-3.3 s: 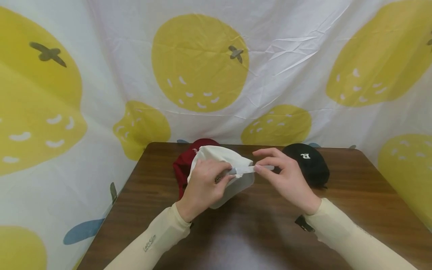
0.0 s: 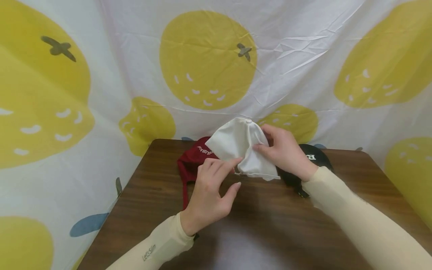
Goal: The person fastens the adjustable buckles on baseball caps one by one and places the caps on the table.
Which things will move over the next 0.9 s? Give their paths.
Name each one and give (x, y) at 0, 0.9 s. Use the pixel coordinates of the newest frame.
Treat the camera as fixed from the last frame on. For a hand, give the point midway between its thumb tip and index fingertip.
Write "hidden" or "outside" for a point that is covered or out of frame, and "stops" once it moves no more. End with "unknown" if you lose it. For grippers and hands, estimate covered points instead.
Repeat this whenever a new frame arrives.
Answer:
left hand: (242, 170) (228, 168)

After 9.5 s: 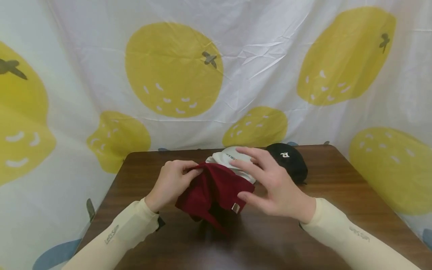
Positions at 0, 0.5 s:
right hand: (236, 175) (225, 190)

